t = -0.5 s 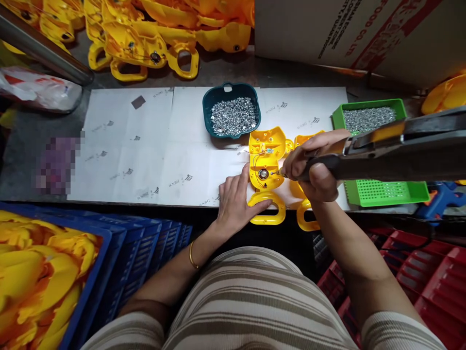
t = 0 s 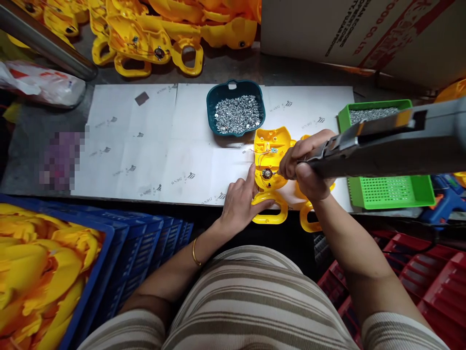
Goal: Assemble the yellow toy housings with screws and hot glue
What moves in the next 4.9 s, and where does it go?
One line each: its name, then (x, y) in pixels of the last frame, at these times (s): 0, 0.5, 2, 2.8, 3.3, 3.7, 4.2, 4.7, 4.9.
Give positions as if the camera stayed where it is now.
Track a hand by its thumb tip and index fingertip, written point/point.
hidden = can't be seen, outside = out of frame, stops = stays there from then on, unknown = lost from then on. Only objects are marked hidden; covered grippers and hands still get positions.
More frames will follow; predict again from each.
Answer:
gray electric screwdriver: (386, 148) (411, 150) (434, 214) (417, 201) (407, 173) (383, 155) (371, 149) (361, 145) outside
left hand: (274, 201)/(256, 162) (279, 204)/(263, 167) (279, 196)/(284, 192) (279, 201)/(284, 201) (277, 197)/(261, 163) (279, 200)/(266, 169) (277, 192)/(267, 168) (276, 191)/(269, 181) (272, 193)/(265, 168)
right hand: (295, 167)/(291, 160) (307, 176)/(304, 150) (426, 236)/(415, 196) (364, 218)/(358, 198) (344, 193)/(337, 166) (303, 176)/(301, 155) unknown

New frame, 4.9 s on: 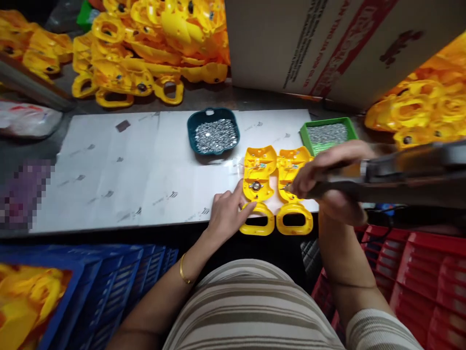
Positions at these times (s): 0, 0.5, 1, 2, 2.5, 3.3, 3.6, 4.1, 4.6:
yellow toy housing half: (258, 187) (256, 179) (252, 170) (246, 167) stops
yellow toy housing half: (291, 187) (309, 184) (280, 203) (252, 201) (248, 202) stops
gray electric screwdriver: (397, 177) (464, 189) (419, 183) stops
blue hot glue gun: (386, 208) (395, 200) (397, 198) (431, 260) (340, 235) (338, 234) (338, 234) (339, 234) (352, 217)
left hand: (254, 203)/(245, 180) (271, 235)/(288, 221) (228, 217)/(241, 212) (292, 229)/(288, 188) (292, 229)/(287, 188) unknown
right hand: (316, 194)/(318, 166) (390, 190)/(390, 172) (388, 199)/(392, 203) (377, 272)/(367, 250) (327, 252)/(319, 245) (327, 253)/(320, 253) (325, 251)/(322, 261) (327, 251)/(329, 268) (339, 235)/(324, 233)

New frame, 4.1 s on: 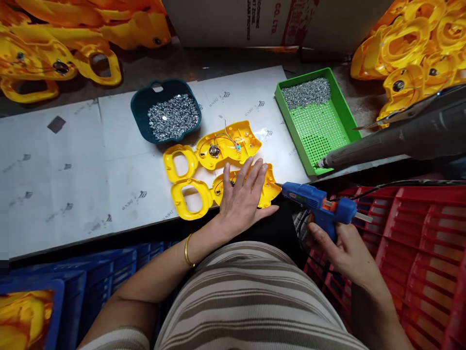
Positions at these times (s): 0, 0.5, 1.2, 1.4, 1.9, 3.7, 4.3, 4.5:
blue hot glue gun: (320, 206) (330, 188) (303, 142) (298, 145) (294, 146) outside (393, 177) (374, 167)
left hand: (277, 206)/(267, 166) (279, 215)/(267, 169) (244, 133)/(235, 119) (257, 143)/(245, 116) (258, 147)/(246, 116) (255, 139)/(244, 110) (247, 168)/(247, 160) (256, 170)/(257, 170)
right hand: (309, 225)/(313, 239) (319, 208)/(305, 207) (287, 160)/(283, 162) (284, 159)/(279, 163) (281, 159)/(280, 165) (451, 229)/(427, 224) unknown

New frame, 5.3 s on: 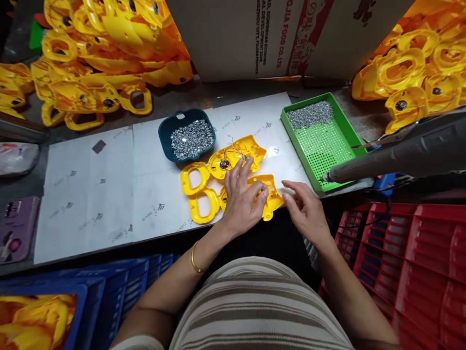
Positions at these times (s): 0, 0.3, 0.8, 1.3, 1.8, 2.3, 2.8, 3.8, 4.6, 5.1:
yellow toy housing half: (232, 199) (232, 199) (232, 199) (223, 211) (235, 219) (229, 212) (231, 208) stops
left hand: (264, 192)/(264, 195) (269, 196)/(267, 199) (271, 199)/(268, 201) (262, 209)/(265, 210) (272, 212)/(271, 195) (247, 192)/(245, 181) (232, 160)/(235, 152) (251, 160)/(256, 161) (251, 156)/(251, 158) (256, 156)/(253, 159)
right hand: (282, 195)/(280, 182) (278, 204)/(273, 191) (275, 202)/(270, 191) (270, 206)/(264, 202) (268, 207)/(264, 203) (242, 139)/(240, 138) (245, 137)/(247, 139) (254, 152)/(255, 156) (259, 152)/(258, 155) (263, 156)/(259, 153)

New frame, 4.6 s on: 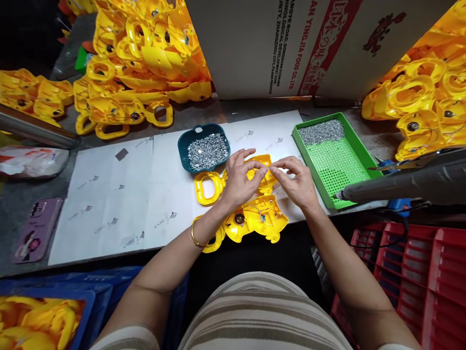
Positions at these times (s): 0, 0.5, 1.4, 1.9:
yellow toy housing half: (233, 178) (233, 178) (230, 178) (253, 186)
left hand: (265, 170)/(265, 171) (269, 170)/(266, 172) (266, 168)/(265, 172) (281, 190)/(274, 158)
right hand: (274, 167)/(272, 169) (277, 171)/(271, 167) (266, 166)/(265, 166) (277, 187)/(269, 170)

